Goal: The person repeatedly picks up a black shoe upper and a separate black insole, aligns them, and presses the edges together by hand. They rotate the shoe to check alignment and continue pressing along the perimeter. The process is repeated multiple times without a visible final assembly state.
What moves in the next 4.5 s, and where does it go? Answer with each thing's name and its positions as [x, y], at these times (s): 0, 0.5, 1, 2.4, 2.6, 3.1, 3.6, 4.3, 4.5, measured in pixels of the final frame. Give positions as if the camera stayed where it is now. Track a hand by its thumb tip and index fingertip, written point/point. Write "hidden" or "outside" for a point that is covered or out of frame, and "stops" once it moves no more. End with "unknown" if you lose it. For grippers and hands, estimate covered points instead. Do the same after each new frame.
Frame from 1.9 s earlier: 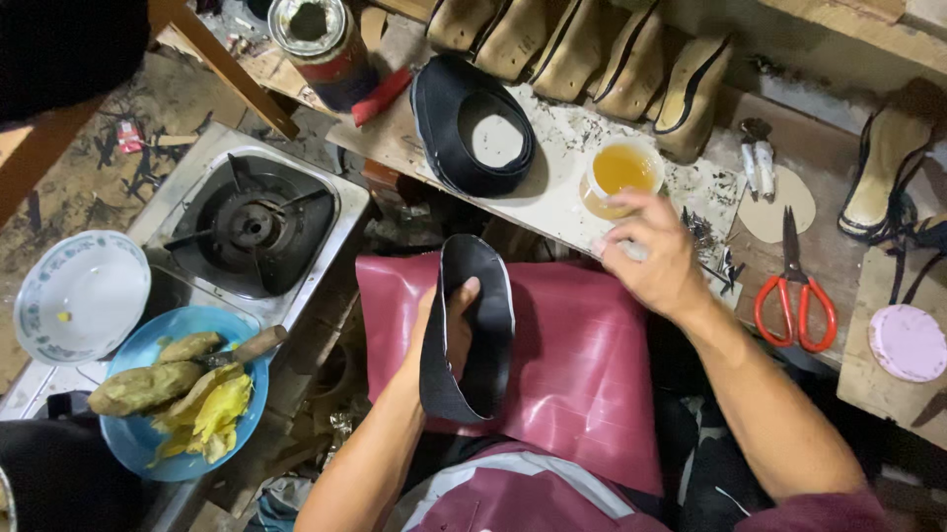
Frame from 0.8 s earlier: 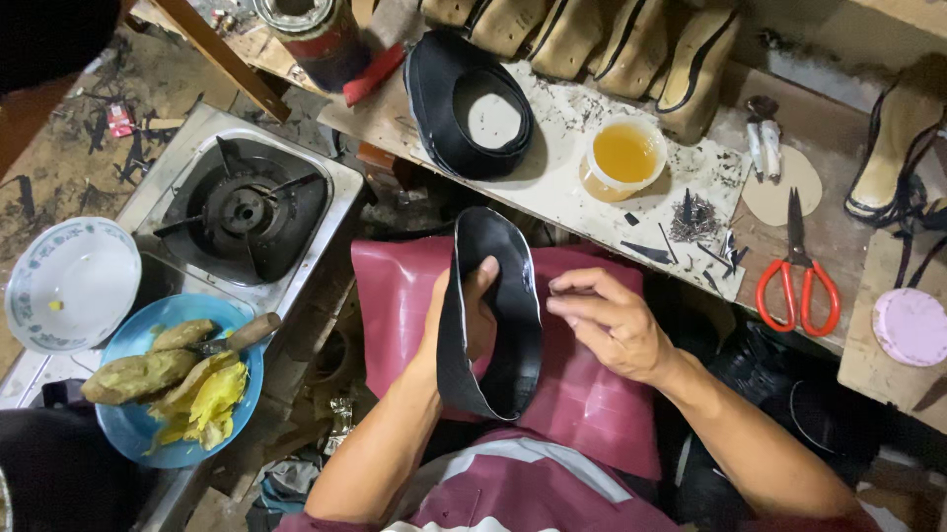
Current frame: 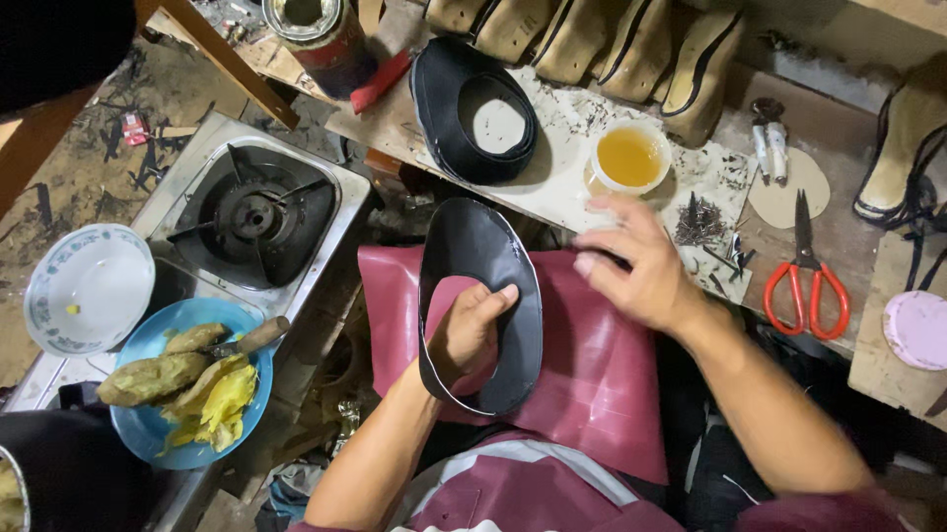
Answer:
black shoe upper: [500, 296] [517, 300] [513, 289] [523, 294] [606, 316] outside outside hidden hidden
left hand: [510, 291]/[525, 296] [531, 291]/[545, 297] [527, 272]/[544, 280] [560, 285]/[570, 288] [630, 348]/[623, 332] [639, 370]/[639, 353] [631, 371]/[635, 356] [553, 307]/[562, 286] [523, 253]/[516, 204]
right hand: [588, 269]/[586, 245] [582, 320]/[554, 306] [572, 349]/[553, 336] [580, 399]/[640, 340] [670, 427]/[726, 380] outside outside outside [629, 526]/[643, 509]

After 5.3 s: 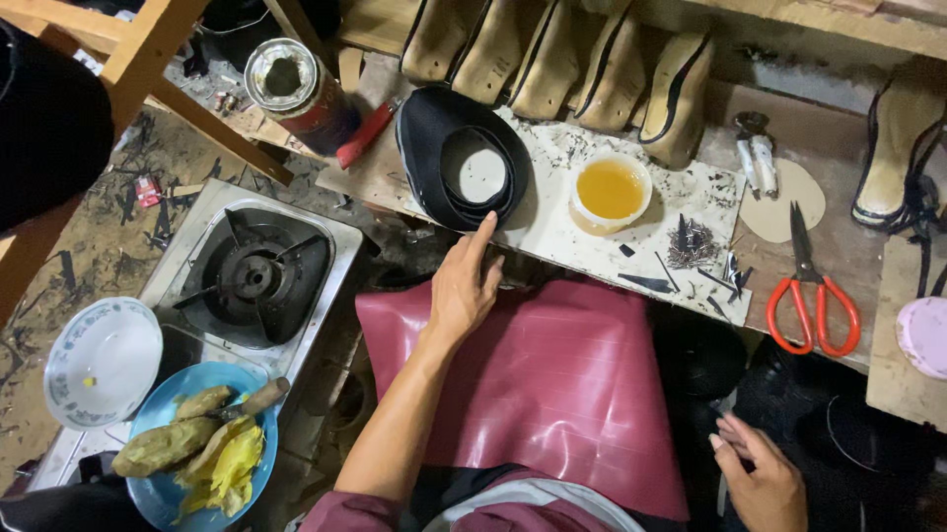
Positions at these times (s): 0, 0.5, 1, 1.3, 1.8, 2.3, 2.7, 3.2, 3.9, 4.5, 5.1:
black shoe upper: [447, 155] [447, 155] [451, 161] [453, 162] [443, 274] [502, 428] [497, 441] [491, 422] [483, 358] [464, 320] [506, 321]
left hand: [499, 264]/[490, 213] [502, 253]/[479, 204] [510, 268]/[493, 213] [511, 271]/[504, 221] [491, 298]/[487, 295] [557, 377]/[560, 379] [586, 392]/[562, 393] [538, 365]/[544, 343] [525, 354]/[527, 325] [501, 341]/[514, 296] [536, 341]/[543, 308]
right hand: [713, 435]/[723, 408] [695, 418]/[702, 388] [687, 420]/[692, 391] [684, 421]/[689, 391] [665, 410]/[671, 380] [593, 372]/[598, 343] [589, 379]/[588, 353] [600, 348]/[601, 323] [591, 236]/[612, 187] [608, 243]/[623, 231] [595, 335]/[559, 321]

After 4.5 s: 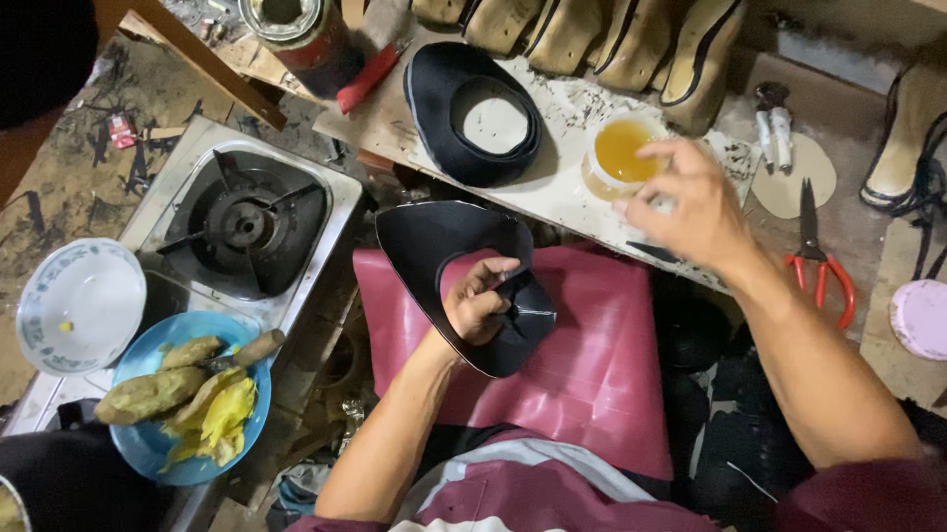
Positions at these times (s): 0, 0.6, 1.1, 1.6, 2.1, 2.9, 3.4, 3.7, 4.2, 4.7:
black shoe upper: [465, 281] [510, 284] [520, 298] [500, 303] [465, 304] [519, 325] [474, 296] [527, 290] [516, 360] [519, 398]
left hand: [503, 303]/[519, 258] [539, 304]/[549, 272] [534, 311]/[553, 268] [500, 293]/[499, 249] [500, 278]/[504, 269] [544, 287]/[541, 247] [505, 267]/[494, 220] [526, 271]/[511, 235] [541, 302]/[515, 283] [530, 303]/[534, 289]
right hand: [623, 206]/[639, 195] [601, 300]/[566, 285] [610, 322]/[567, 298] [616, 297]/[584, 282] [620, 200]/[637, 171] [581, 337]/[540, 311] [590, 324]/[566, 301] [567, 304]/[580, 253] [560, 292]/[569, 247] [549, 319]/[562, 252]

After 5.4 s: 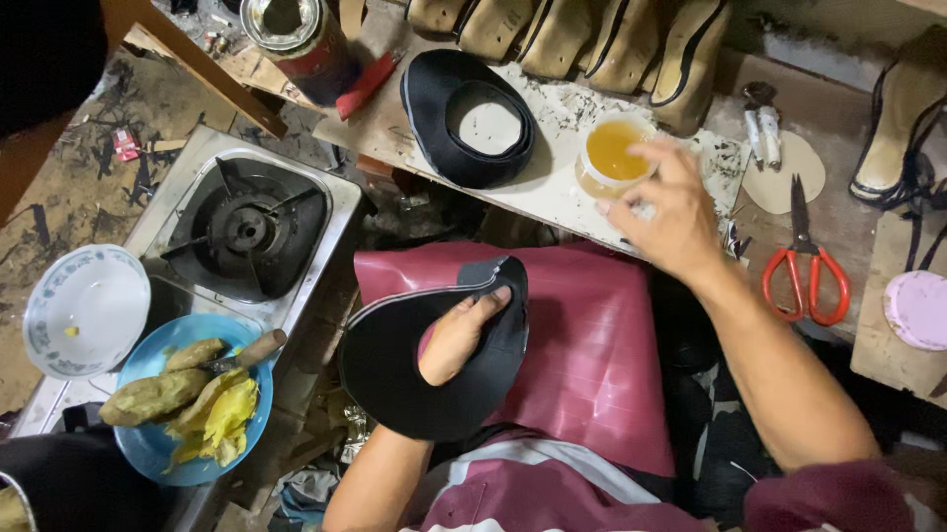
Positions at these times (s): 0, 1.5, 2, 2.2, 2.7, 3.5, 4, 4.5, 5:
black shoe upper: [436, 355] [536, 336] [524, 325] [519, 334] [475, 355] [498, 355] [491, 337] [488, 333] [510, 343]
left hand: [504, 295]/[516, 313] [528, 280]/[542, 271] [521, 271]/[533, 264] [511, 263]/[525, 259] [481, 251]/[494, 252] [512, 271]/[523, 258] [474, 261]/[487, 253] [490, 270]/[495, 255] [507, 270]/[517, 253]
right hand: [606, 207]/[619, 201] [584, 310]/[564, 272] [582, 326]/[556, 322] [578, 324]/[553, 321] [596, 201]/[617, 153] [577, 312]/[549, 299] [616, 213]/[617, 183] [597, 232]/[601, 215] [567, 294]/[538, 275]

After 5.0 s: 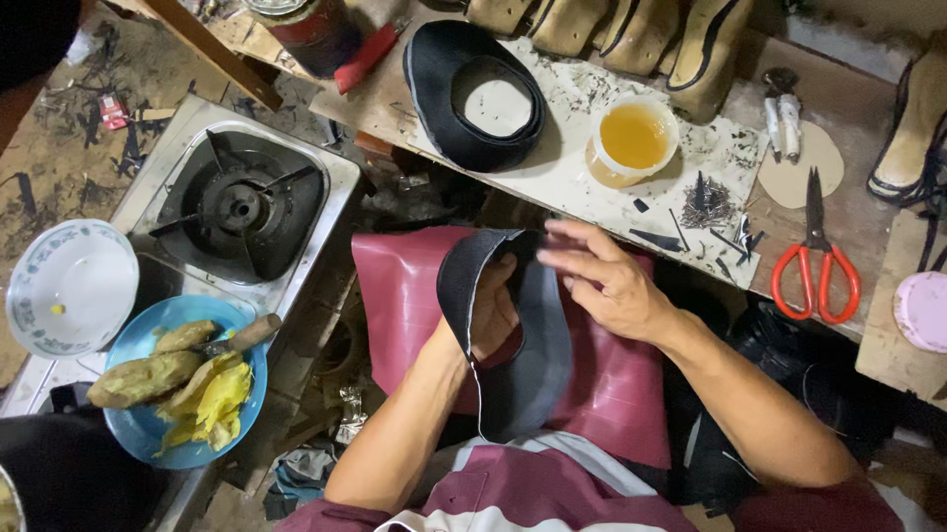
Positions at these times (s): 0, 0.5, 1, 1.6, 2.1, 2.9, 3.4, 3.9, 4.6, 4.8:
black shoe upper: [512, 334] [517, 329] [494, 328] [497, 305] [478, 301] [476, 299] [459, 289] [461, 326] [482, 328] [463, 319]
left hand: [511, 259]/[521, 241] [525, 282]/[541, 277] [513, 286]/[531, 282] [499, 260]/[505, 275] [507, 291]/[497, 315] [513, 280]/[528, 282] [482, 253]/[500, 245] [497, 282]/[518, 294] [531, 307]/[550, 308] [507, 285]/[527, 295]
right hand: [573, 285]/[543, 266] [566, 303]/[560, 258] [574, 309]/[547, 297] [564, 323]/[554, 275] [613, 190]/[634, 147] [592, 313]/[565, 302] [586, 303]/[570, 295] [608, 187]/[632, 142] [586, 293]/[558, 283] [597, 318]/[569, 315]

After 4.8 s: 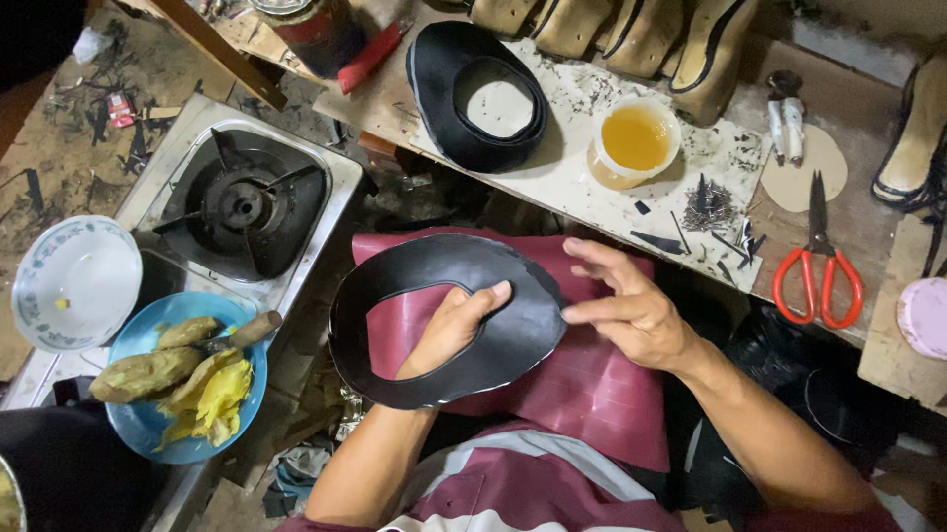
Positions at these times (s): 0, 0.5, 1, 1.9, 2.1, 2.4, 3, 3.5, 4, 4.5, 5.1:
black shoe upper: [462, 319] [460, 322] [484, 314] [502, 327] [506, 317] [513, 307] [491, 300] [507, 287] [503, 285] [513, 306] [479, 293]
left hand: [506, 285]/[527, 296] [500, 274]/[525, 290] [486, 272]/[503, 262] [505, 285]/[529, 281] [509, 275]/[527, 270] [512, 272]/[536, 284] [510, 284]/[519, 312] [523, 276]/[539, 281] [530, 263]/[542, 266] [548, 321]/[568, 311] [515, 272]/[521, 282]
right hand: [597, 320]/[568, 316] [588, 327]/[561, 317] [633, 190]/[643, 166] [579, 300]/[548, 291] [577, 302]/[548, 294] [557, 306]/[552, 254] [613, 205]/[621, 196] [579, 323]/[550, 322] [570, 349]/[549, 355] [602, 291]/[575, 274] [535, 397]/[620, 327]

